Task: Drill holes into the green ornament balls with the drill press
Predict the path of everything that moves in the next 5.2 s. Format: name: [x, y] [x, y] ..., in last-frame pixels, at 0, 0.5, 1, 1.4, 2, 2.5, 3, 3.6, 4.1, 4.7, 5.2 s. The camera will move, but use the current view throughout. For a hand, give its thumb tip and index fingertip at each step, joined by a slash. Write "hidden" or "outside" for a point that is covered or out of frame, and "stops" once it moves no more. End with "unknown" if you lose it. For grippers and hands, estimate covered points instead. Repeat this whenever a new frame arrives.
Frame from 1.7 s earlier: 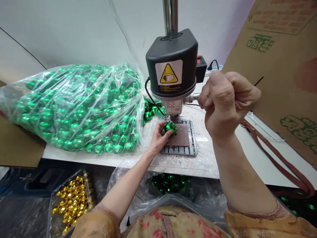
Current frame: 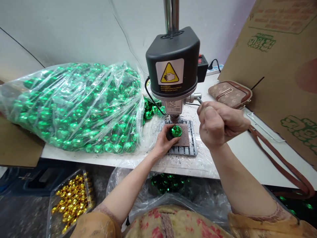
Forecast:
green ornament ball: [176, 132] [176, 132] [179, 178] hidden hidden hidden hidden hidden hidden hidden hidden
green ornament ball: hidden hidden hidden hidden [147, 111] [161, 127] [170, 130] [175, 130] stops
left hand: [180, 138]/[175, 126] [181, 137]/[174, 126] [181, 189]/[186, 184] [157, 148]/[162, 143] [152, 114]/[150, 106] [159, 124]/[159, 120] [172, 133]/[168, 123] [179, 135]/[173, 124] [180, 137]/[175, 126] stops
right hand: [203, 111]/[214, 127] [207, 88]/[213, 117] [211, 59]/[215, 94] [216, 59]/[214, 95] [216, 61]/[214, 97] [217, 57]/[216, 96] [217, 54]/[216, 96] [216, 55]/[216, 96] [213, 52]/[217, 93] [211, 94]/[214, 121] [205, 107]/[215, 127]

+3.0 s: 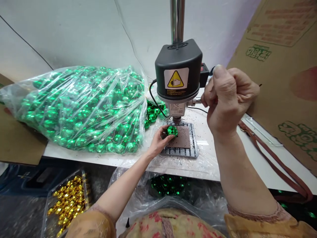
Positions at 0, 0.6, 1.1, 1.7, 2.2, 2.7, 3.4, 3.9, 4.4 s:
green ornament ball: [172, 132] [176, 132] [178, 133] [178, 133] [178, 133] [178, 133] [175, 147] hidden hidden
left hand: [174, 134]/[170, 125] [180, 136]/[175, 126] [181, 138]/[176, 128] [182, 138]/[177, 128] [182, 139]/[177, 128] [182, 139]/[177, 128] [180, 155]/[179, 145] [175, 188]/[183, 183] [153, 128]/[154, 124]
right hand: [217, 64]/[216, 99] [216, 65]/[216, 99] [214, 62]/[217, 97] [212, 97]/[214, 122] [207, 109]/[215, 128] [204, 115]/[218, 132] [214, 68]/[215, 99] [216, 71]/[217, 100] [215, 76]/[213, 103]

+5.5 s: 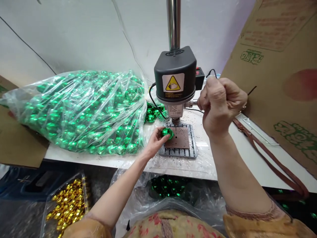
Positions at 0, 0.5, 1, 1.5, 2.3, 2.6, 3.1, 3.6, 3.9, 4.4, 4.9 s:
green ornament ball: [167, 134] [171, 132] [172, 133] [176, 134] [176, 135] [177, 134] [176, 135] [174, 143] [177, 191] hidden hidden
green ornament ball: hidden hidden hidden hidden hidden hidden hidden [145, 126] [145, 126] [145, 125] [161, 129]
left hand: [169, 134]/[165, 128] [173, 135]/[169, 128] [176, 136]/[172, 127] [180, 138]/[175, 129] [180, 139]/[175, 129] [180, 139]/[176, 129] [180, 139]/[176, 129] [180, 148]/[175, 138] [177, 202]/[191, 203] [151, 127]/[153, 124] [162, 126]/[160, 124]
right hand: [206, 78]/[206, 105] [212, 74]/[211, 103] [206, 79]/[210, 106] [207, 78]/[208, 107] [204, 107]/[213, 126] [201, 112]/[213, 129] [198, 122]/[211, 135] [203, 66]/[209, 98] [204, 73]/[208, 100] [206, 75]/[209, 101] [206, 75]/[209, 103]

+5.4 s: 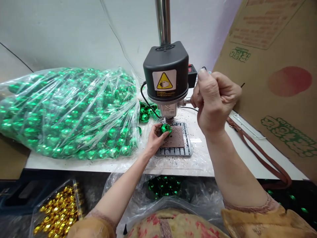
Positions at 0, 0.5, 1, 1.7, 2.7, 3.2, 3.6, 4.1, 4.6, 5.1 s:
green ornament ball: [165, 129] [170, 132] [171, 132] [170, 132] [170, 132] [171, 184] hidden hidden hidden hidden
green ornament ball: hidden hidden hidden hidden hidden hidden hidden [145, 117] [162, 131] [167, 130]
left hand: [170, 131]/[163, 125] [174, 137]/[168, 127] [176, 138]/[169, 128] [175, 138]/[169, 129] [175, 137]/[170, 128] [183, 199]/[182, 181] [145, 118]/[146, 115] [147, 117]/[143, 112] [165, 130]/[157, 128] [170, 133]/[163, 127]
right hand: [199, 70]/[204, 101] [199, 70]/[205, 102] [201, 58]/[203, 93] [197, 100]/[203, 122] [195, 103]/[204, 123] [199, 69]/[202, 99] [201, 73]/[204, 100] [201, 75]/[202, 102] stops

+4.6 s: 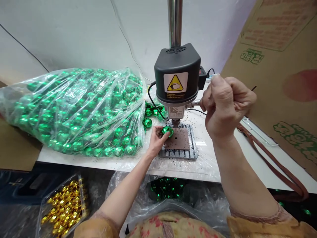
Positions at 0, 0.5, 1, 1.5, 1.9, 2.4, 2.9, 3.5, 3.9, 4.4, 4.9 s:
green ornament ball: [167, 132] [173, 132] [177, 135] [177, 134] [177, 134] [177, 134] [177, 135] [177, 148] hidden hidden hidden
green ornament ball: [147, 123] [147, 123] [147, 123] [147, 123] [147, 123] [147, 123] [147, 123] [147, 123] [147, 123] [148, 120] [171, 131]
left hand: [170, 131]/[163, 129] [176, 135]/[169, 128] [180, 140]/[175, 129] [181, 141]/[175, 130] [181, 141]/[175, 130] [181, 140]/[175, 130] [181, 140]/[175, 130] [182, 154]/[177, 144] [174, 184]/[176, 173] [154, 123]/[150, 119] [169, 131]/[165, 127]
right hand: [214, 75]/[214, 106] [215, 76]/[215, 106] [214, 75]/[213, 106] [211, 94]/[213, 121] [210, 104]/[213, 125] [205, 112]/[215, 129] [202, 117]/[215, 133] [210, 76]/[214, 105] [213, 81]/[213, 110] [211, 83]/[213, 110] [214, 80]/[213, 110]

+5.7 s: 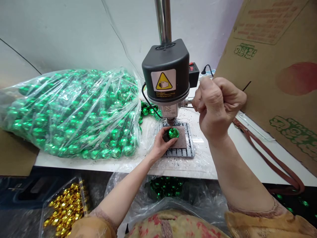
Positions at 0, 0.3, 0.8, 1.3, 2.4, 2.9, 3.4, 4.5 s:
green ornament ball: [173, 133] [173, 133] [173, 133] [172, 134] [170, 191] hidden hidden hidden
green ornament ball: hidden hidden hidden hidden hidden hidden [146, 112] [171, 132]
left hand: [178, 138]/[172, 128] [178, 137]/[172, 129] [177, 137]/[172, 129] [177, 138]/[172, 129] [176, 207]/[182, 196] [153, 114]/[156, 111] [150, 108]/[148, 108] [175, 136]/[170, 126]
right hand: [203, 80]/[207, 108] [201, 92]/[208, 119] [199, 106]/[208, 126] [195, 114]/[208, 130] [202, 77]/[206, 105] [200, 80]/[207, 106] [200, 83]/[206, 108] [202, 80]/[209, 109]

